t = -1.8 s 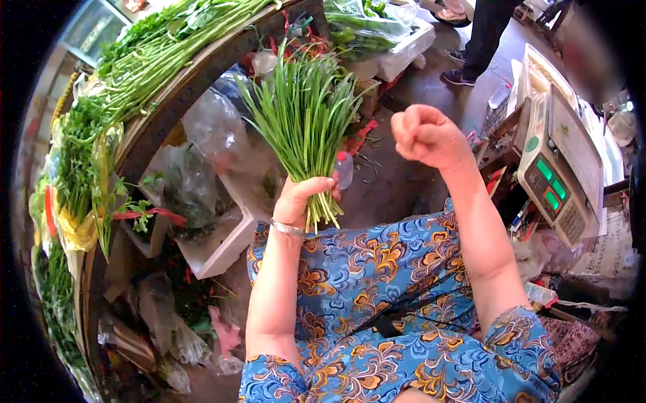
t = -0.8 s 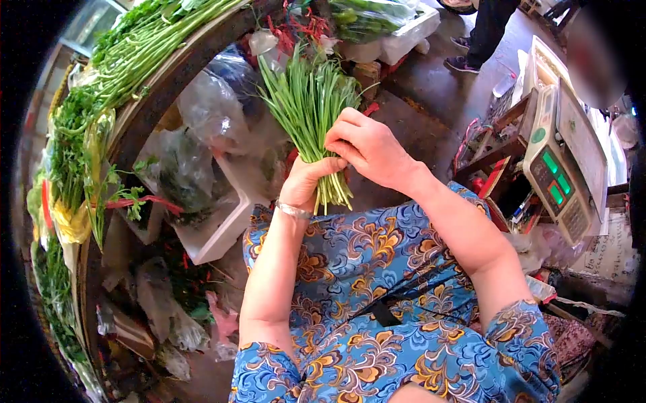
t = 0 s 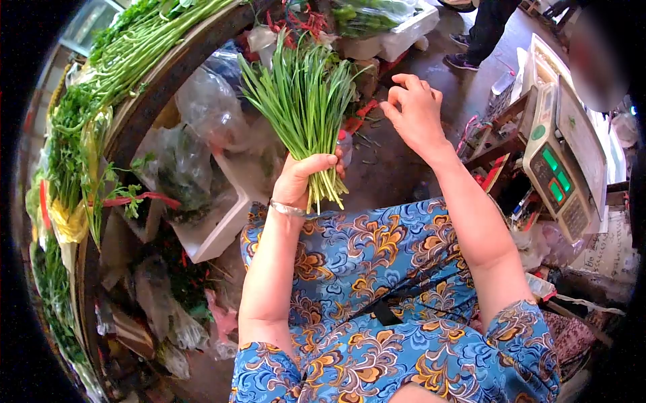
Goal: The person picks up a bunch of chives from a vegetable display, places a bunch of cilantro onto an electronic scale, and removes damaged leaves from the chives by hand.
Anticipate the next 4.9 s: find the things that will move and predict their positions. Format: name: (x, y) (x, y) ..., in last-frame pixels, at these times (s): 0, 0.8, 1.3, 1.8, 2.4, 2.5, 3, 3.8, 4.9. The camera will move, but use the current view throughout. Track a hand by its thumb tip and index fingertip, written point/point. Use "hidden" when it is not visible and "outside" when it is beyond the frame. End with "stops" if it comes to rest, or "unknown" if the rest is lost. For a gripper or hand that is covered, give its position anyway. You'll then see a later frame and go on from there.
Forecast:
bunch of green chives: (305, 114) (376, 90) (378, 81) (372, 87) (356, 86) (352, 87) (337, 102) (320, 108) (322, 120)
left hand: (332, 159)/(335, 136) (350, 154)/(336, 123) (377, 169)/(350, 125) (369, 168)/(348, 132) (382, 182)/(366, 130) (383, 184)/(377, 139) (377, 185)/(368, 148) (354, 167)/(352, 141) (348, 180)/(343, 158)
right hand: (387, 109)/(390, 98) (340, 126)/(340, 114) (355, 127)/(352, 115) (350, 128)/(349, 118) (345, 142)/(334, 114) (346, 142)/(334, 114) (354, 139)/(338, 119) (366, 109)/(360, 95) (344, 128)/(344, 122)

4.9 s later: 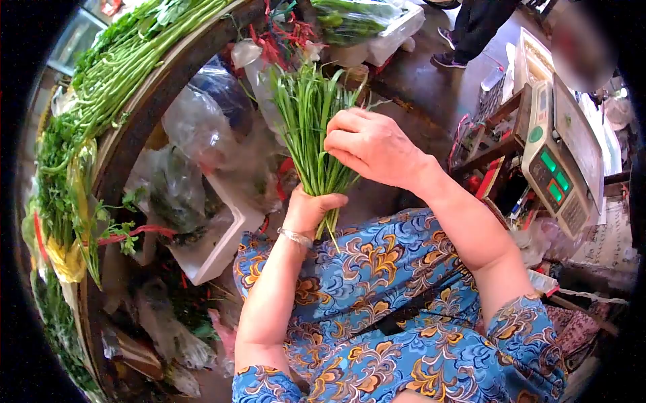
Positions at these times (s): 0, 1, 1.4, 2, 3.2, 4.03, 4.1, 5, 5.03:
bunch of green chives: (313, 139) (330, 139) (331, 136) (341, 146) (348, 145) (340, 137) (340, 137) (322, 135) (321, 135)
left hand: (344, 201)/(337, 177) (351, 202)/(345, 182) (349, 204)/(345, 185) (354, 215)/(353, 188) (358, 217)/(356, 194) (353, 211)/(349, 188) (352, 211)/(349, 188) (342, 206)/(341, 188) (341, 206)/(340, 187)
right hand: (338, 151)/(338, 145) (422, 73)/(422, 67) (401, 89)/(397, 82) (372, 109)/(368, 98) (384, 93)/(384, 90) (406, 77)/(401, 79) (414, 71)/(407, 72) (383, 122)/(384, 115) (382, 125)/(383, 118)

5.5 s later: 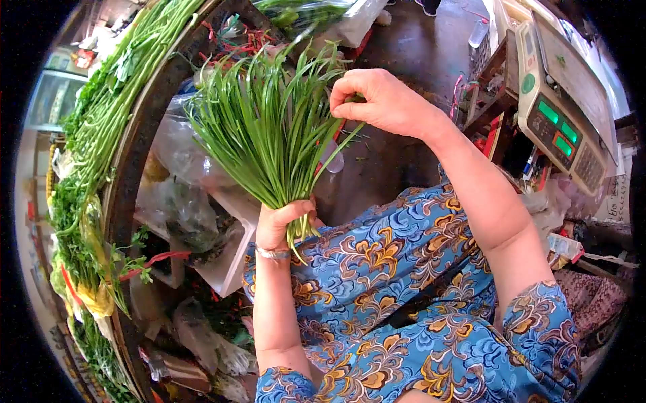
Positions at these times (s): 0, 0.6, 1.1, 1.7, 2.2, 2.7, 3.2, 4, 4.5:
bunch of green chives: (273, 139) (284, 138) (283, 140) (284, 137) (277, 135) (278, 134) (285, 137) (296, 139) (278, 144)
left hand: (308, 206)/(307, 181) (319, 205)/(316, 185) (316, 205)/(314, 189) (314, 207)/(314, 188) (308, 211)/(308, 186) (308, 214)/(309, 192) (312, 217)/(314, 195) (326, 218)/(324, 197) (316, 216)/(313, 187)
right hand: (340, 111)/(341, 106) (327, 113)/(323, 102) (344, 69)/(346, 70) (376, 39)/(359, 32) (373, 42)/(362, 37) (354, 66)/(346, 64) (340, 83)/(335, 77) (349, 48)/(351, 49) (339, 113)/(334, 107)

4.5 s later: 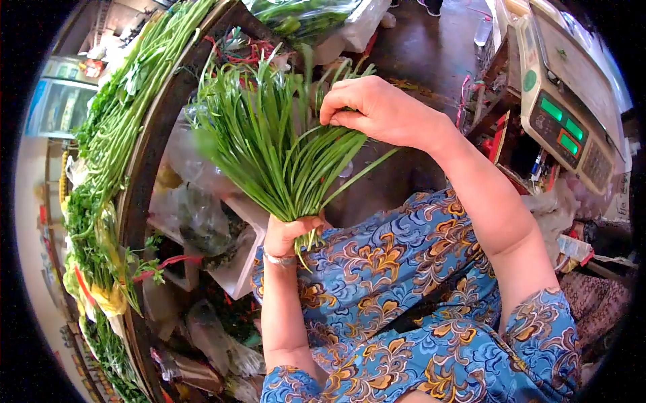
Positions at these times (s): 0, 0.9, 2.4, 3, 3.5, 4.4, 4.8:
bunch of green chives: (281, 153) (294, 150) (297, 154) (293, 153) (299, 151) (299, 152) (287, 154)
left hand: (318, 222)/(316, 194) (327, 225)/(326, 200) (330, 220)/(324, 194) (327, 218)/(324, 191) (332, 221)/(327, 194) (332, 224)/(327, 199) (322, 221)/(320, 199)
right hand: (335, 123)/(330, 117) (324, 99)/(320, 91) (313, 115)/(314, 119) (324, 125)/(327, 122) (334, 94)/(324, 91) (321, 114)/(329, 109) (330, 127)/(343, 120)

